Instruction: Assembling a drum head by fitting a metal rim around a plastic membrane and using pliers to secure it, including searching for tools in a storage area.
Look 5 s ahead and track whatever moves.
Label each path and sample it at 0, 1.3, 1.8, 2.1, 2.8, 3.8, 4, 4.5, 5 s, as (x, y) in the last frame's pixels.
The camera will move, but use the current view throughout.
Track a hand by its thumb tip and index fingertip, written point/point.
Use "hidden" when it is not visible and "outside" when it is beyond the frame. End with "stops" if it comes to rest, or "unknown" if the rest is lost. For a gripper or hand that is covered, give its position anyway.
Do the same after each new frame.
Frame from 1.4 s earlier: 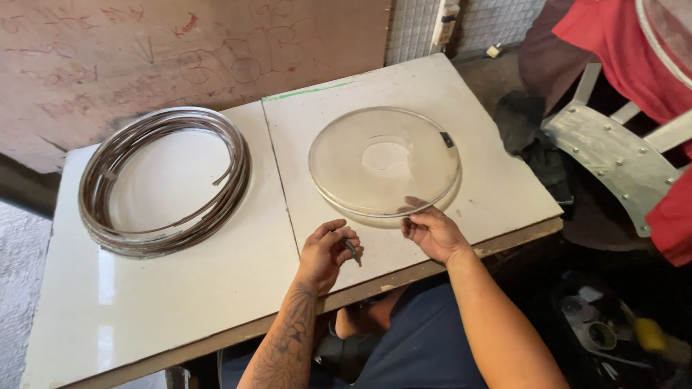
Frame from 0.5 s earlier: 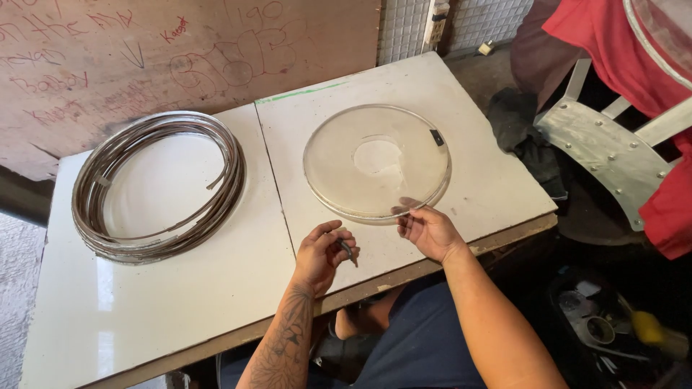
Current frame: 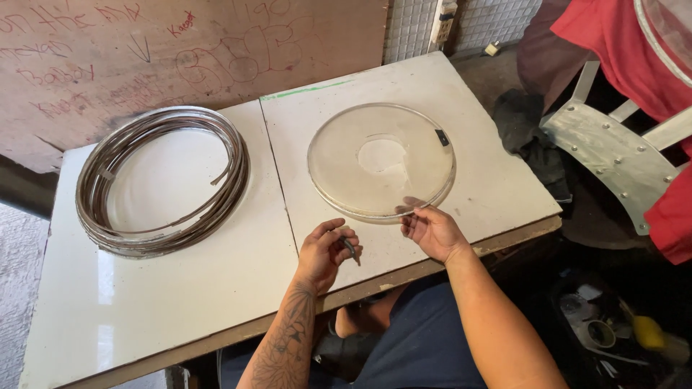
clear round drum head with metal rim: (381, 160) (379, 160) (380, 160) (382, 161) (384, 160) (382, 158) (381, 159) (379, 159) (370, 150)
small black end nippers: (350, 249) (239, 220) (222, 232) (228, 243) (305, 244) (317, 243) (318, 243) (346, 206) (367, 180)
left hand: (338, 232)/(344, 220) (229, 212)/(235, 215) (205, 221)/(211, 232) (217, 231)/(217, 235) (318, 247)/(297, 227) (319, 247)/(306, 225) (320, 249)/(307, 226) (345, 209)/(337, 192) (357, 218)/(357, 203)
right hand: (414, 209)/(404, 199) (417, 207)/(402, 198) (418, 208)/(404, 198) (420, 207)/(405, 198) (415, 210)/(415, 207) (417, 207)/(414, 208) (417, 208)/(414, 209) (407, 212)/(408, 214) (407, 208)/(403, 212)

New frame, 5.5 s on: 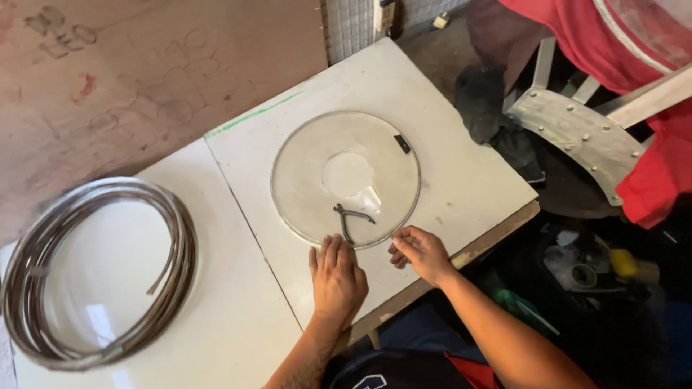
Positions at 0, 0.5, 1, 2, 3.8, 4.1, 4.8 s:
left hand: (353, 267)/(347, 242) (341, 280)/(344, 251) (316, 327)/(331, 292) (325, 334)/(330, 292) unknown
right hand: (395, 239)/(392, 242) (387, 236)/(386, 239) (380, 312)/(382, 306) (456, 362)/(464, 358) outside outside outside

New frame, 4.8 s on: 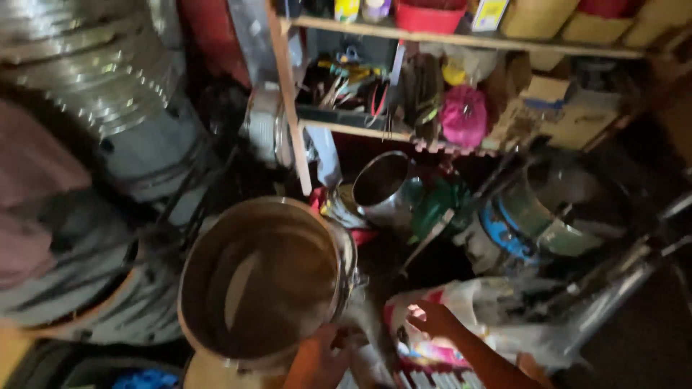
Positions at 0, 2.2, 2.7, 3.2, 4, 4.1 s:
silver locking pliers: hidden (339, 91) (339, 86) (364, 136) (326, 156) (328, 156)
right hand: (407, 317)/(409, 309) (350, 86)/(352, 86) (348, 81)/(349, 79) (355, 145)/(363, 143) (359, 179)/(354, 173) (363, 172)/(359, 167)

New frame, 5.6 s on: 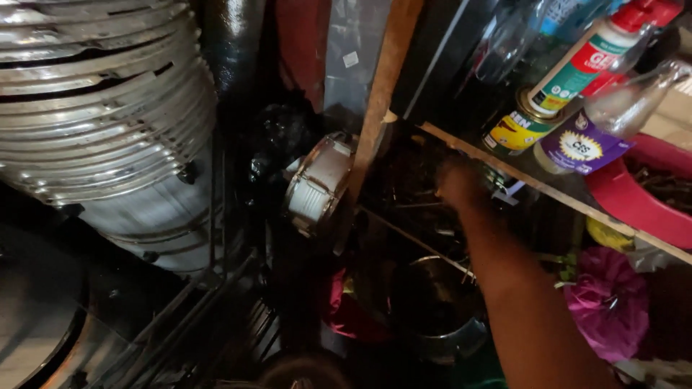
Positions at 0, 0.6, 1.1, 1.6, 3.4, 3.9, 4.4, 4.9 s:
red-handled slip-joint pliers: hidden hidden hidden (471, 242) hidden hidden outside hidden
green-handled combination pliers: hidden hidden hidden hidden hidden (436, 184) outside outside
right hand: (445, 179)/(449, 175) (412, 187)/(414, 167) (443, 145)/(452, 136) (486, 218)/(492, 218) (429, 186)/(433, 178) (432, 202)/(438, 193) outside outside

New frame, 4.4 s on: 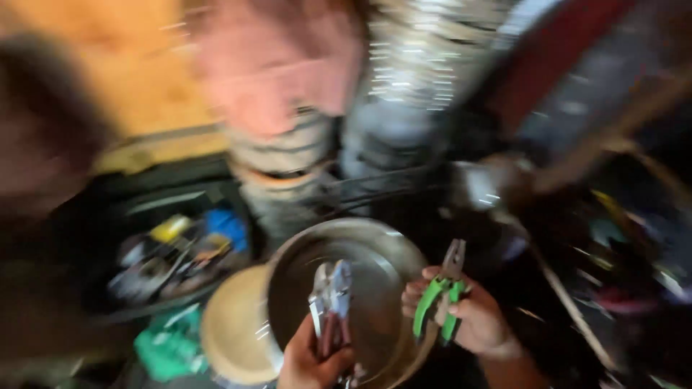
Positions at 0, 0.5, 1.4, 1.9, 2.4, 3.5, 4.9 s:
silver locking pliers: (320, 303) outside outside outside outside outside outside
red-handled slip-joint pliers: (338, 308) outside outside outside outside outside outside
green-handled combination pliers: (446, 287) (165, 383) outside outside outside outside outside
left hand: (337, 359)/(325, 327) outside outside outside outside outside outside
right hand: (447, 309)/(424, 273) outside outside outside outside outside outside

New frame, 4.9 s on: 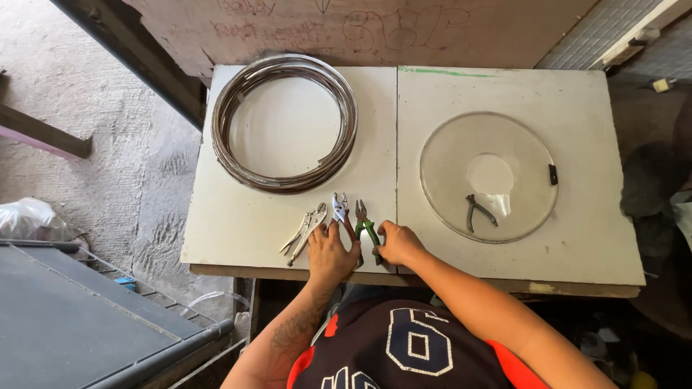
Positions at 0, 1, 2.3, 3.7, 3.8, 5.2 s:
green-handled combination pliers: (365, 227) (351, 227) (347, 226) (347, 226) (347, 226) (351, 203)
left hand: (357, 246)/(336, 228) (316, 254)/(302, 238) (463, 213)/(449, 195) (613, 301)/(606, 262) (588, 286)/(582, 247) (375, 214)/(370, 213)
right hand: (379, 249)/(380, 234) (360, 254)/(361, 227) (415, 239)/(428, 246) (577, 266)/(561, 254) (541, 248)/(543, 235) (571, 386)/(565, 386)

